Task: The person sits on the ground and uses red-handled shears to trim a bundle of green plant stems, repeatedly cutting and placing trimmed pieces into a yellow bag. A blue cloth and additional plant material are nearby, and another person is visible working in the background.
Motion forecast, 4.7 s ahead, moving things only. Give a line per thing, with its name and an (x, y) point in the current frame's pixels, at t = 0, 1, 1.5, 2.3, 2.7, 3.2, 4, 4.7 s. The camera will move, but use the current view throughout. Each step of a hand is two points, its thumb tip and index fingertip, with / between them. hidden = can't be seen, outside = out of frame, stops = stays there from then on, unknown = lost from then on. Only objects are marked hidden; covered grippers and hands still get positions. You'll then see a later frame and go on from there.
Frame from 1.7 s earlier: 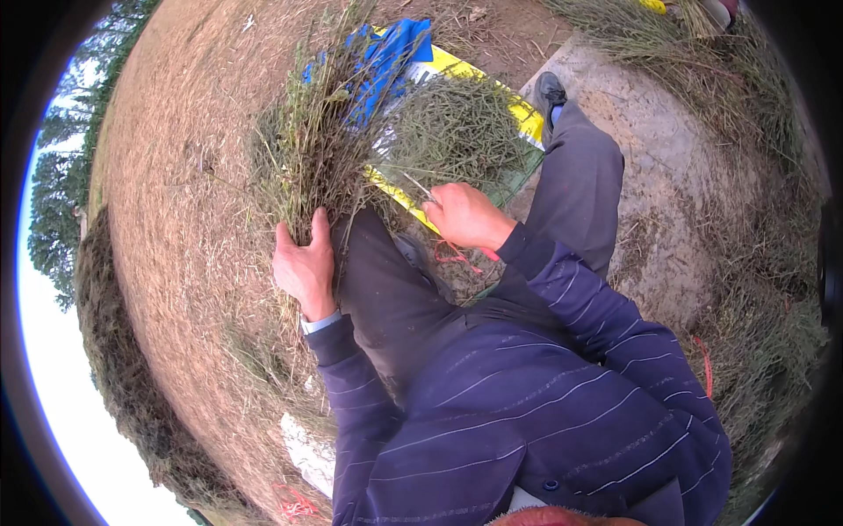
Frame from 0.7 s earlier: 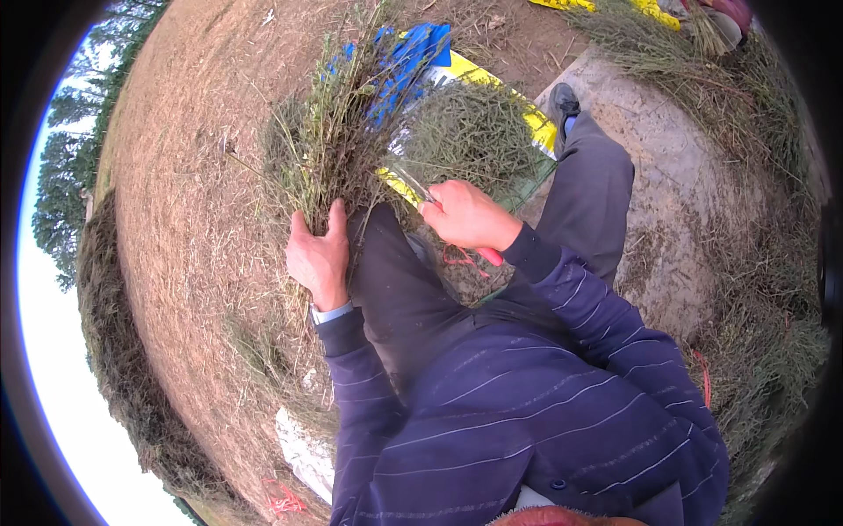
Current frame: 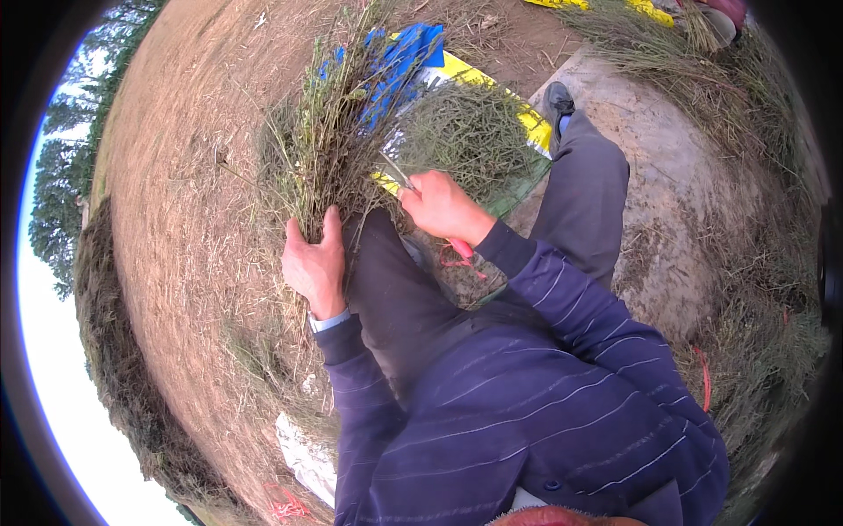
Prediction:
red-handled shears: (424, 203) (440, 114) (470, 90) (460, 81) (463, 84) (465, 84) (461, 65) (474, 87)
left hand: (330, 210)/(291, 222) (324, 214)/(278, 228) (323, 216)/(275, 229) (324, 216)/(277, 230) (325, 217)/(277, 231) (325, 217)/(277, 230) (324, 219)/(279, 231) (321, 218)/(275, 237)
right hand: (401, 192)/(420, 202) (417, 105)/(431, 121) (450, 79)/(458, 94) (441, 76)/(449, 91) (446, 80)/(456, 93) (453, 82)/(458, 94) (438, 55)/(446, 67) (454, 80)/(462, 93)

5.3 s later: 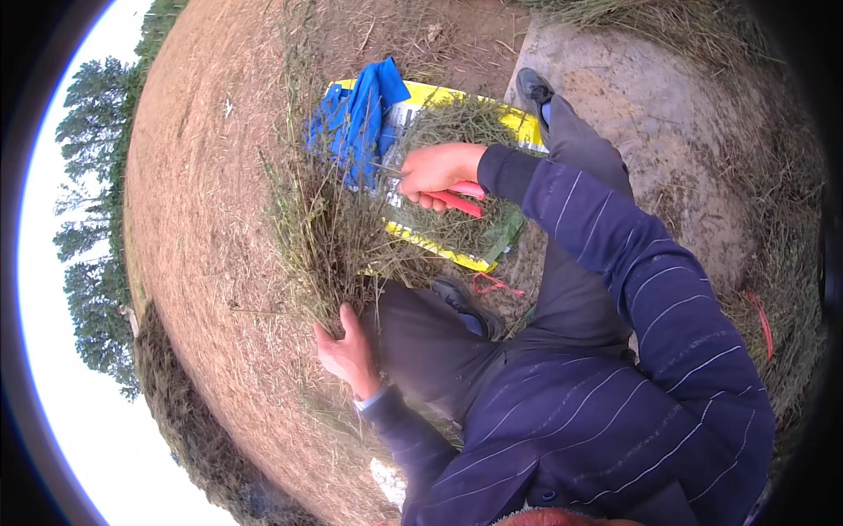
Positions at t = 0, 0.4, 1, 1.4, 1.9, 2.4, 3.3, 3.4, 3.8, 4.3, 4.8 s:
red-handled shears: (427, 185) (429, 172) (414, 173) (404, 174) (438, 151) (444, 174) (438, 214) (436, 214) (450, 169) (476, 146) (389, 257)
right hand: (406, 191)/(419, 199) (404, 179)/(423, 186) (409, 183)/(419, 181) (396, 181)/(405, 179) (449, 162)/(456, 162) (456, 185)/(466, 184) (433, 227)/(443, 228) (431, 227)/(442, 227) (445, 188)/(463, 176) (453, 160)/(459, 160) (371, 255)/(365, 253)

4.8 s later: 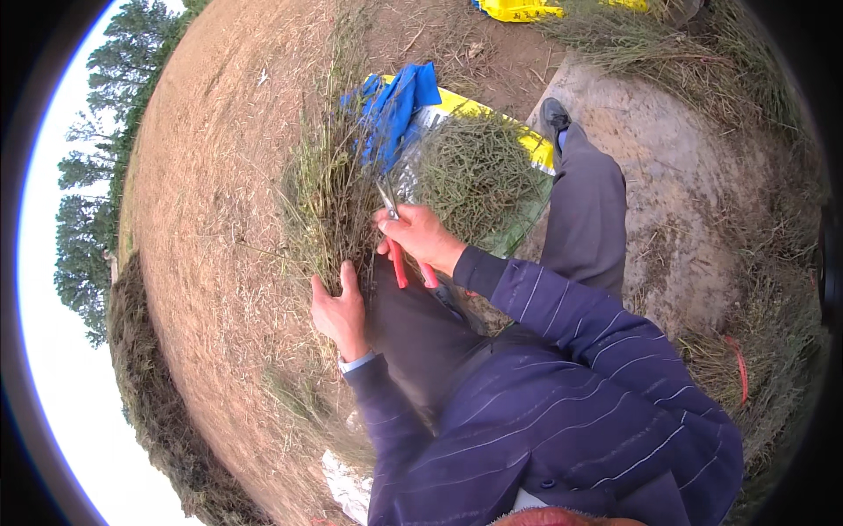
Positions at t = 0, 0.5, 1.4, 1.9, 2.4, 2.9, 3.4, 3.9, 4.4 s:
red-handled shears: (398, 230) (403, 236) (444, 162) (447, 163) (470, 186) (450, 205) (423, 167) (460, 184) (457, 186)
bundle of green plant stems: (333, 192) (336, 197) (371, 190) (370, 190) stops
left hand: (348, 263)/(312, 274) (362, 272)/(332, 282) (368, 283)/(337, 269) (370, 285)/(337, 270) (368, 286)/(335, 270) (365, 284)/(335, 271) stops
right hand: (382, 223)/(376, 222) (389, 236)/(380, 228) (433, 165)/(440, 163) (433, 165)/(445, 164) (449, 178)/(465, 189) (427, 198)/(434, 206) (400, 164)/(404, 160) (435, 180)/(437, 180) (433, 184)/(431, 184)

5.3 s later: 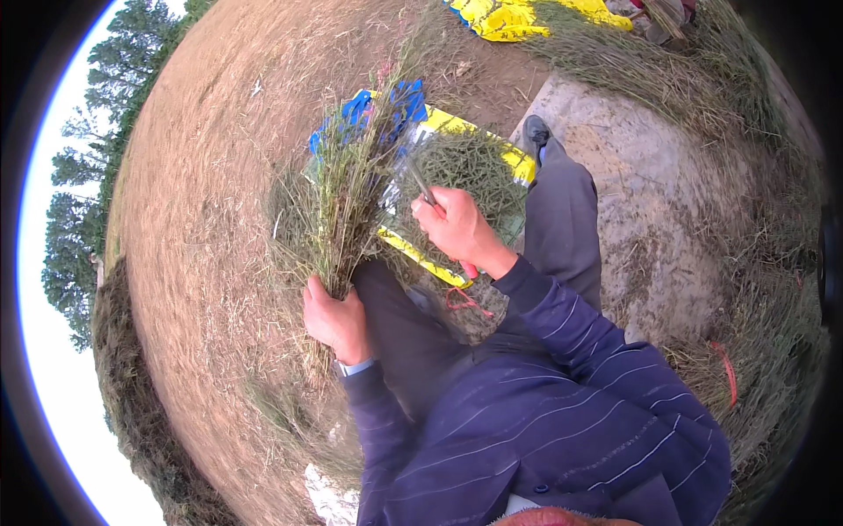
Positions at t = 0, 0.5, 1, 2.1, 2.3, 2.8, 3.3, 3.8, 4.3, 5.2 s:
red-handled shears: (439, 213) (442, 185) (449, 134) (452, 90) (453, 88) (438, 111) (445, 99) (442, 94) (444, 88) (439, 63)
bundle of green plant stems: (349, 201) (344, 200) (328, 206) (322, 215) stops
left hand: (345, 289)/(319, 279) (339, 284)/(320, 282) (328, 296)/(308, 297) (322, 308)/(302, 318) (322, 311)/(300, 316) (322, 309)/(300, 315) (322, 312)/(299, 315) (324, 314)/(301, 315) stops
right hand: (417, 207)/(428, 220) (425, 176)/(437, 194) (429, 117)/(428, 133) (428, 69)/(436, 85) (432, 66)/(439, 84) (417, 103)/(435, 113) (422, 76)/(432, 94) (419, 77)/(429, 92) (424, 65)/(433, 81) (418, 48)/(421, 60)

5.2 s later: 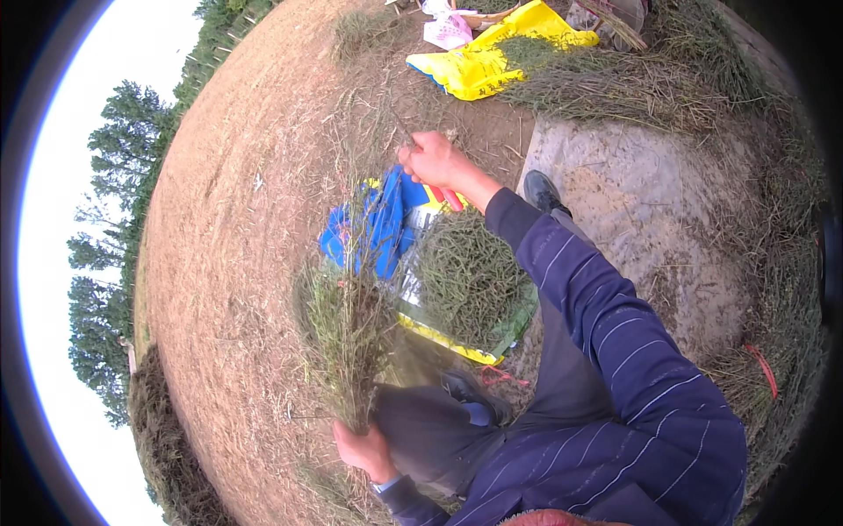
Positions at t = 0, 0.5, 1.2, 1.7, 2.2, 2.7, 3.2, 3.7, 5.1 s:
red-handled shears: (424, 162) (417, 146) (429, 146) (455, 183) (461, 281) (476, 309) (452, 297) (420, 267) (454, 242)
bundle of green plant stems: (348, 327) (349, 327) (349, 332) (336, 335) (329, 369) (317, 376) (326, 377) (340, 377) (346, 371)
left hand: (365, 418)/(352, 426) (366, 420)/(353, 427) (364, 422)/(349, 425) (363, 422)/(345, 428) (356, 444)/(353, 456) (354, 458)/(355, 474) (360, 468)/(343, 474) (358, 469)/(348, 478) (358, 461)/(355, 471)
right hand: (399, 151)/(406, 162) (392, 139)/(398, 148) (404, 140)/(414, 149) (424, 171)/(436, 186) (434, 271)/(445, 281) (453, 301)/(465, 314) (427, 302)/(438, 307) (392, 273)/(414, 268) (426, 239)/(444, 247)

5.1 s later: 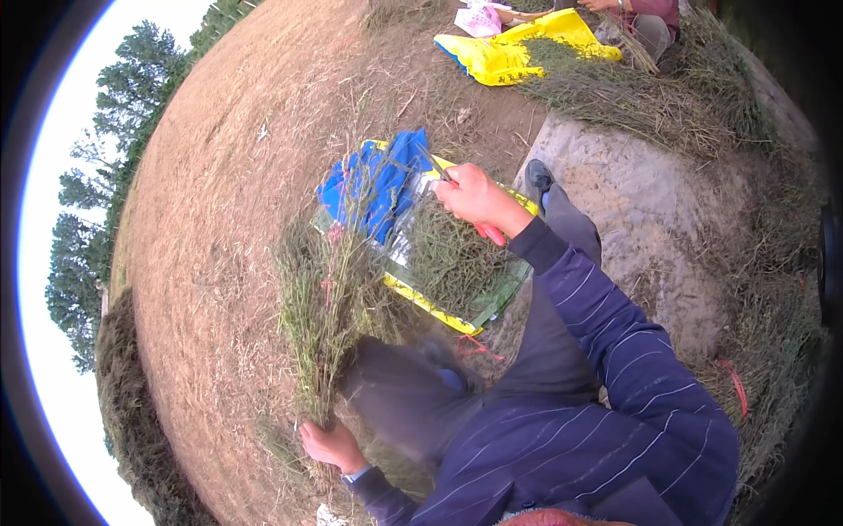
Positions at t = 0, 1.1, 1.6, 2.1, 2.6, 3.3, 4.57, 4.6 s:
red-handled shears: (458, 193) (440, 187) (451, 186) (431, 168) (454, 169) (450, 151) (431, 142) (432, 142)
bundle of green plant stems: (327, 316) (325, 317) (326, 318) (328, 320) (328, 320) (336, 318) (344, 315) (345, 314)
left hand: (325, 413)/(320, 423) (329, 412)/(321, 425) (330, 412)/(320, 423) (331, 412)/(324, 428) (332, 413)/(323, 425) (334, 417)/(318, 416) (326, 412)/(310, 407) (325, 412)/(310, 406)
right hand: (433, 185)/(448, 197) (416, 194)/(433, 200) (427, 188)/(442, 195) (410, 173)/(422, 177) (431, 162)/(445, 170) (425, 160)/(449, 154) (414, 156)/(431, 152) (413, 155)/(431, 151)

